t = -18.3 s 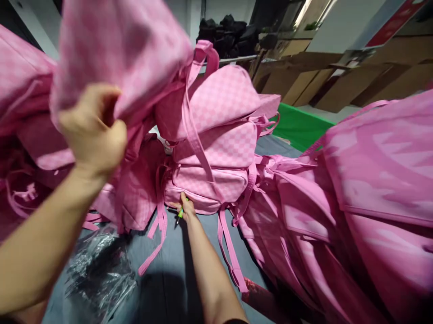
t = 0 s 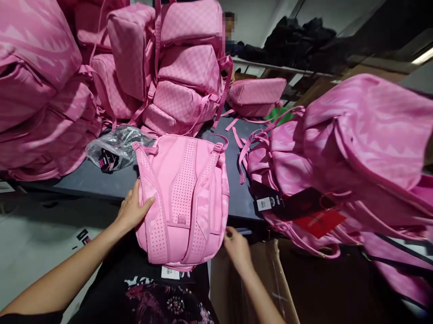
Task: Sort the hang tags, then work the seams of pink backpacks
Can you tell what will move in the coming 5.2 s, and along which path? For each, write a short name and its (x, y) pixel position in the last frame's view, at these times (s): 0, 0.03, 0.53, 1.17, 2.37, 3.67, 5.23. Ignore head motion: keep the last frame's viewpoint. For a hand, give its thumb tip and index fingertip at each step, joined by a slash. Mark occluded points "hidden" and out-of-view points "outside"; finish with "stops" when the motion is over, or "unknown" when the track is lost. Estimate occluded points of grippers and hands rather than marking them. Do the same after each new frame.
pink shark-print backpack: (183, 200) (184, 201) (188, 198) (173, 199) (170, 190) (156, 181) (166, 180)
green pen-shaped tool: (220, 185) (218, 186) (196, 190) (200, 205) (207, 200) (206, 189) (208, 198)
left hand: (152, 199)/(137, 180) (154, 201)/(138, 182) (158, 205)/(141, 185) (137, 209)/(128, 189) (184, 180)/(180, 175) (186, 188)/(181, 190) (192, 181)/(184, 180)
right hand: (221, 231)/(219, 232) (227, 229)/(226, 227) (196, 203)/(193, 192) (197, 208)/(198, 198) (199, 196)/(205, 191) (194, 183)/(195, 187) (195, 192)/(202, 175)

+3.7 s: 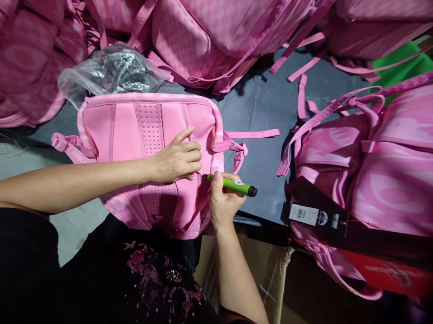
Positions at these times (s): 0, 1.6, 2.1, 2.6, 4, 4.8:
pink shark-print backpack: (156, 157) (160, 187) (183, 229) (169, 226) (185, 203) (182, 198)
green pen-shaped tool: (232, 185) (243, 246) (220, 212) (186, 255) (219, 194) (207, 181)
left hand: (200, 176)/(191, 174) (218, 208)/(199, 192) (181, 203)/(177, 185) (182, 157)/(225, 120) (197, 153)/(233, 123) (192, 147)/(223, 120)
right hand: (215, 172)/(214, 176) (215, 212)/(251, 206) (200, 194)/(206, 183) (176, 220)/(168, 214) (210, 189)/(199, 178) (203, 183)/(194, 175)

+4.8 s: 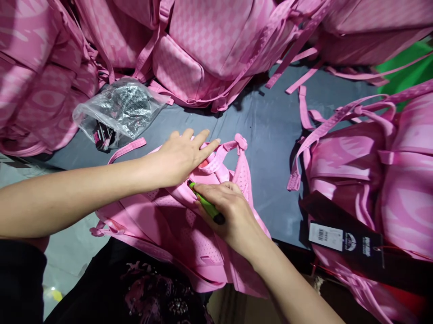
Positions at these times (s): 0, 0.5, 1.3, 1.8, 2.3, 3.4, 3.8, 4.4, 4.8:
pink shark-print backpack: (183, 221) (186, 223) (183, 245) (175, 251) (168, 250) (161, 235) (158, 229) (156, 231) (153, 228)
green pen-shaped tool: (207, 203) (208, 207) (196, 233) (148, 225) (148, 220) (130, 208) (132, 207) stops
left hand: (192, 167)/(219, 140) (192, 166)/(218, 141) (173, 186)/(201, 154) (130, 196)/(149, 152) (121, 201)/(135, 149) (116, 184)/(123, 147) (118, 181)/(126, 146) stops
right hand: (203, 205)/(193, 197) (199, 202)/(191, 193) (183, 233)/(175, 220) (135, 222)/(132, 212) (133, 222)/(133, 212) (119, 208)/(117, 196) (121, 204)/(121, 192) stops

